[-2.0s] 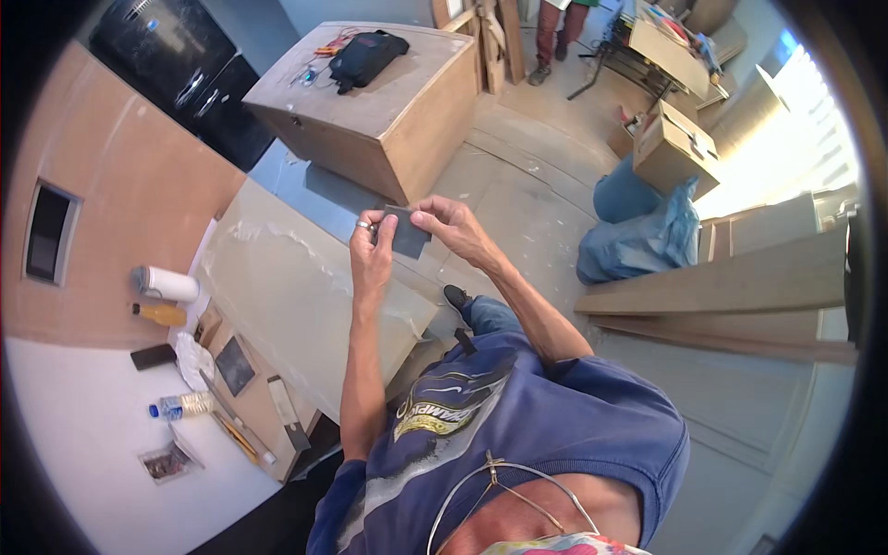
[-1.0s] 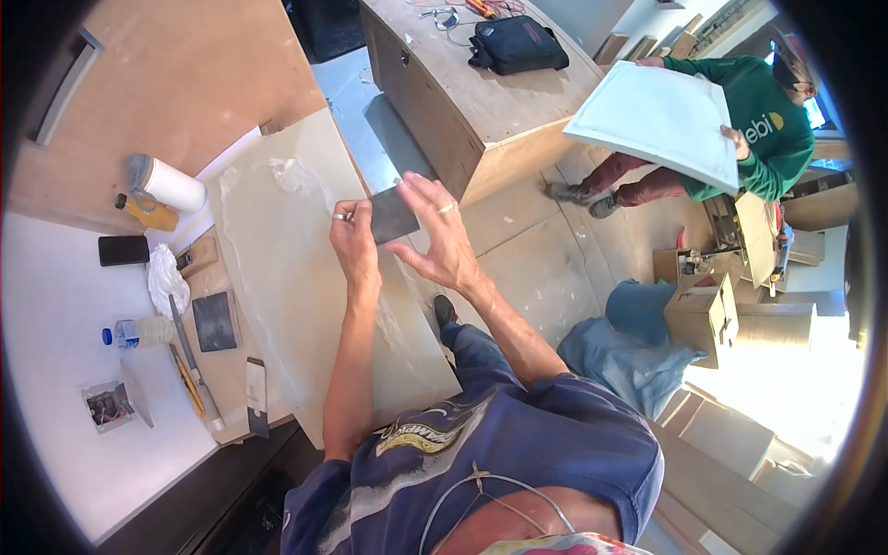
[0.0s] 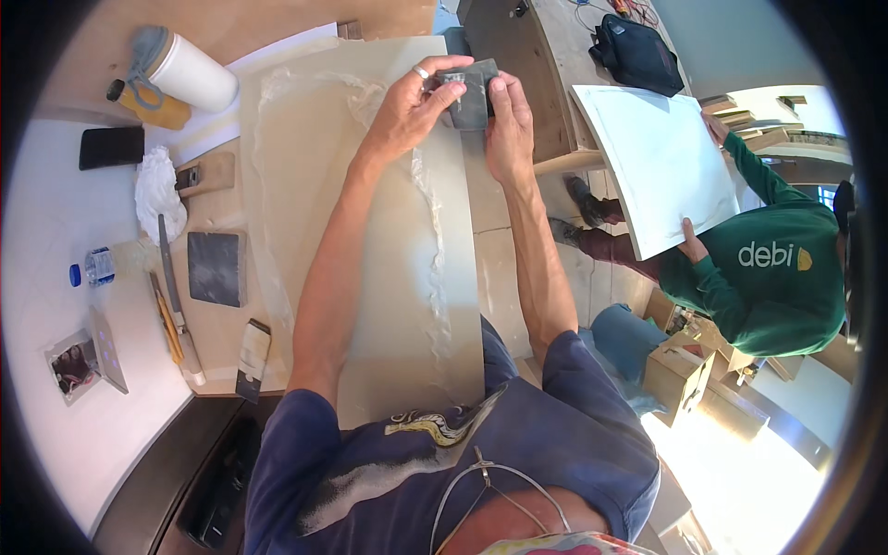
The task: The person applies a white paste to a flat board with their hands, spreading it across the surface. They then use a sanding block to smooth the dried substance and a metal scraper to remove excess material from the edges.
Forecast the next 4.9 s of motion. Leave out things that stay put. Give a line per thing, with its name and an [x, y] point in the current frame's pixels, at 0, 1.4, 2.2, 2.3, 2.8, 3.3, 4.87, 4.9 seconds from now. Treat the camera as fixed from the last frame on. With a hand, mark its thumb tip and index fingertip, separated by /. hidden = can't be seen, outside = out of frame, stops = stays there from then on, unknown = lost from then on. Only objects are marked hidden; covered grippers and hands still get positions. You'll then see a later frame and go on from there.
small dark gray sandpaper piece: [469, 94] [476, 114] [496, 110] [497, 109] [489, 113] [485, 100] [438, 41] [436, 52]
left hand: [460, 87]/[465, 69] [457, 98]/[458, 83] [474, 107]/[474, 112] [478, 112]/[476, 117] [473, 112]/[466, 117] [464, 103]/[456, 103] [362, 75]/[341, 51] [360, 76]/[339, 53]
right hand: [500, 77]/[478, 76] [487, 149]/[481, 132] [505, 115]/[504, 119] [507, 115]/[508, 119] [494, 114]/[489, 128] [478, 108]/[472, 107] [455, 64]/[429, 52] [453, 62]/[427, 51]

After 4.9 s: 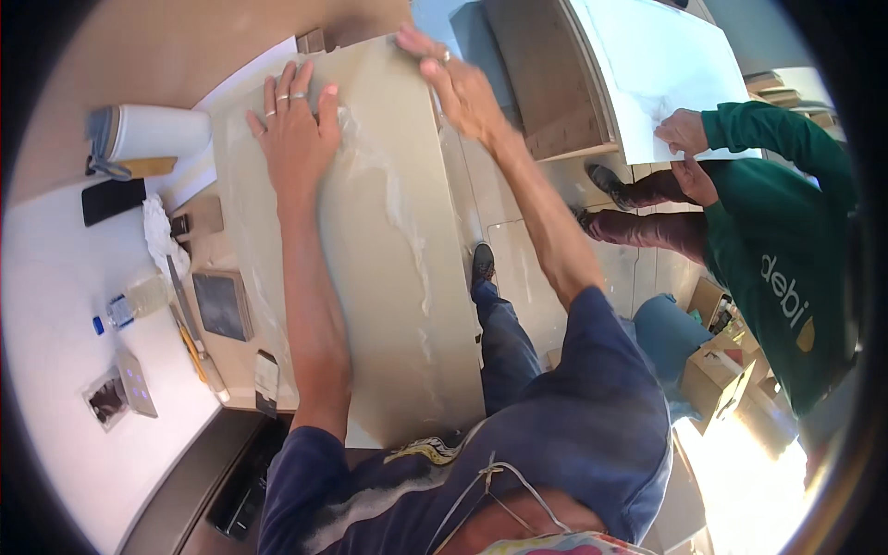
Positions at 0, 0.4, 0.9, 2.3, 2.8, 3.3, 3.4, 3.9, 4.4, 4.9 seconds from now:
small dark gray sandpaper piece: [409, 49] [413, 88] [406, 28] [408, 89] outside [441, 91] [451, 106] [450, 88] [429, 31] [419, 40]
large beige laminated board: [354, 241] [354, 241] [354, 241] [354, 241] [354, 241] [354, 241] [344, 243] [328, 249] stops
left hand: [331, 90]/[306, 65] [329, 94]/[304, 71] [334, 86]/[310, 60] [327, 94]/[305, 68] [325, 91]/[306, 65] [368, 48]/[353, 35] [409, 34]/[386, 26] [347, 14]/[341, 29] [353, 19]/[346, 40] [351, 20]/[345, 42]
right hand: [429, 60]/[402, 47] [437, 91]/[407, 70] [425, 38]/[399, 27] [431, 104]/[403, 85] [461, 5]/[440, 0] [464, 88]/[434, 89] [473, 103]/[444, 102] [472, 86]/[444, 81] [445, 41]/[412, 18] [437, 51]/[405, 35]

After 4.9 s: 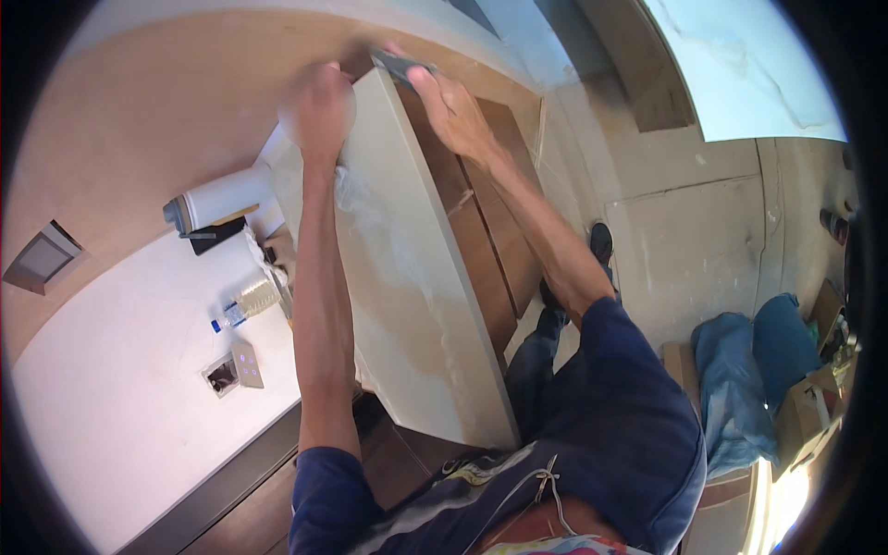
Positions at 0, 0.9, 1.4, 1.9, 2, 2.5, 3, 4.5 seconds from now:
small dark gray sandpaper piece: [400, 65] [364, 74] [406, 161] [467, 312] [446, 237] [648, 419] [618, 429] [435, 326]
large beige laminated board: [388, 269] [395, 261] [404, 270] [412, 279] [413, 277] [422, 315] [435, 301] [424, 291]
left hand: [335, 66]/[350, 79] [341, 57]/[355, 69] [337, 62]/[345, 72] [339, 45]/[349, 57] [336, 41]/[345, 49] [505, 290]/[503, 248] [523, 363]/[517, 329] [338, 217]/[317, 200]
right hand: [416, 74]/[390, 61] [399, 92]/[370, 82] [434, 178]/[402, 161] [490, 326]/[460, 306] [469, 263]/[437, 234] [651, 438]/[661, 406] [618, 448]/[631, 421] [456, 342]/[429, 327]

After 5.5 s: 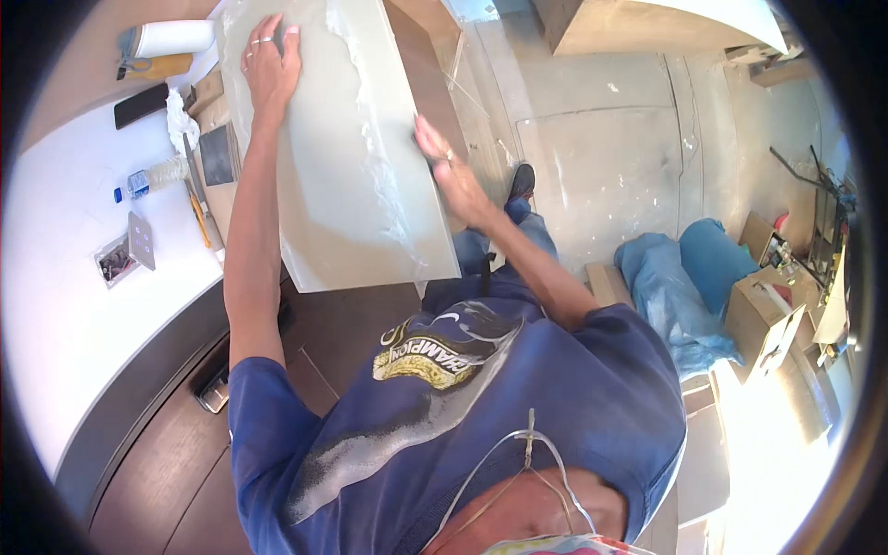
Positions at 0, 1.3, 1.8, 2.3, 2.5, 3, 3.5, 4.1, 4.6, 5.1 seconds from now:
small dark gray sandpaper piece: [419, 128] [540, 231] [573, 277] [610, 261] [606, 233] [585, 178] [260, 155] hidden hidden hidden
large beige laminated board: [333, 146] [296, 253] stops
left hand: [292, 28]/[278, 14] [455, 320]/[455, 313] [462, 320]/[453, 307] [488, 300]/[487, 297] [491, 291]/[493, 288] [492, 295]/[490, 293] [462, 288]/[465, 283] [362, 293]/[369, 280] [327, 285]/[320, 273] [323, 276]/[320, 260]
right hand: [431, 154]/[404, 125] [545, 248]/[541, 226] [578, 291]/[569, 271] [617, 272]/[604, 260] [613, 245]/[604, 237] [601, 192]/[588, 163] [246, 163]/[252, 121] [335, 273]/[328, 277] [327, 271]/[326, 271] [324, 271]/[317, 275]

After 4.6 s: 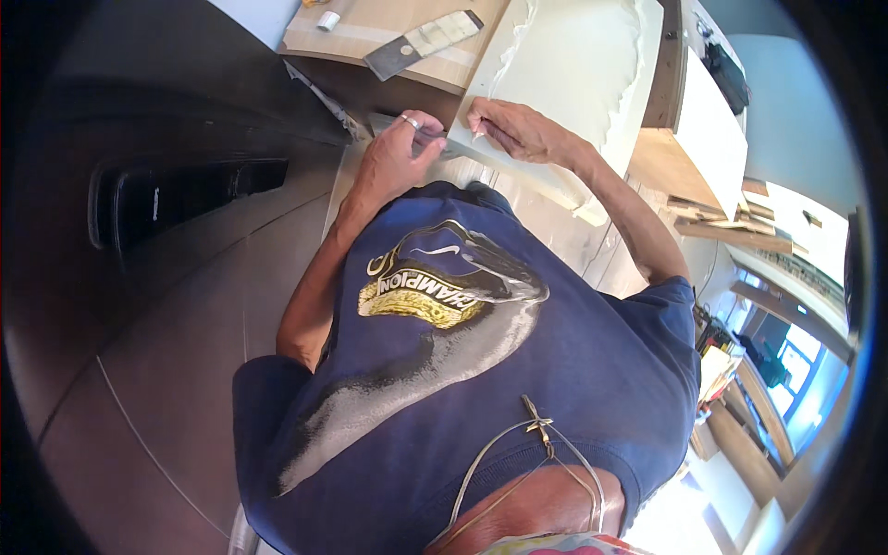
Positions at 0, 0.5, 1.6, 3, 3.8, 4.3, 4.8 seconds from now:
left hand: [442, 144]/[434, 127] [442, 133]/[433, 118] [374, 142]/[363, 135] [399, 138]/[382, 123] [498, 161]/[505, 153] [490, 131]/[505, 134] [506, 132]/[508, 129]
right hand: [481, 129]/[479, 128] [468, 128]/[461, 124] [413, 141]/[398, 136] [451, 140]/[440, 141] [518, 130]/[511, 126] [515, 120]/[511, 118] [590, 180]/[601, 186]

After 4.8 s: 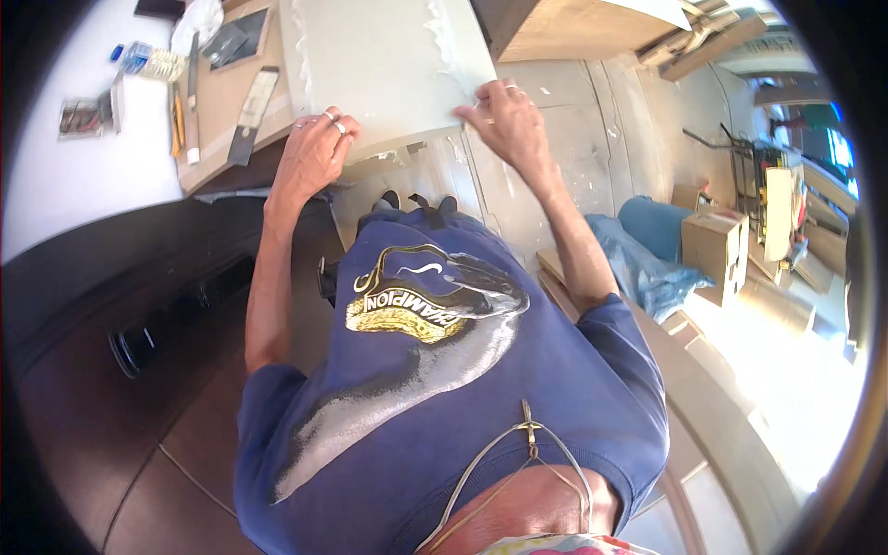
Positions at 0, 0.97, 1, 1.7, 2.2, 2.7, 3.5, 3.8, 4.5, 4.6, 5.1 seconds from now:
left hand: [352, 138]/[352, 134] [460, 99]/[466, 94] [459, 100]/[464, 96] [463, 95]/[467, 96] [464, 95]/[468, 94] [467, 93]/[466, 90] [459, 79]/[459, 81] [451, 73]/[454, 77] [440, 80]/[450, 81] [443, 83]/[451, 83] [445, 85]/[450, 85]
right hand: [465, 104]/[486, 98] [471, 106]/[487, 109] [473, 112]/[491, 114] [466, 121]/[480, 117] [457, 124]/[482, 122] [459, 112]/[474, 112] [442, 108]/[460, 108] [451, 106]/[465, 108] [443, 96]/[460, 93] [444, 99]/[459, 96] [433, 104]/[454, 97]

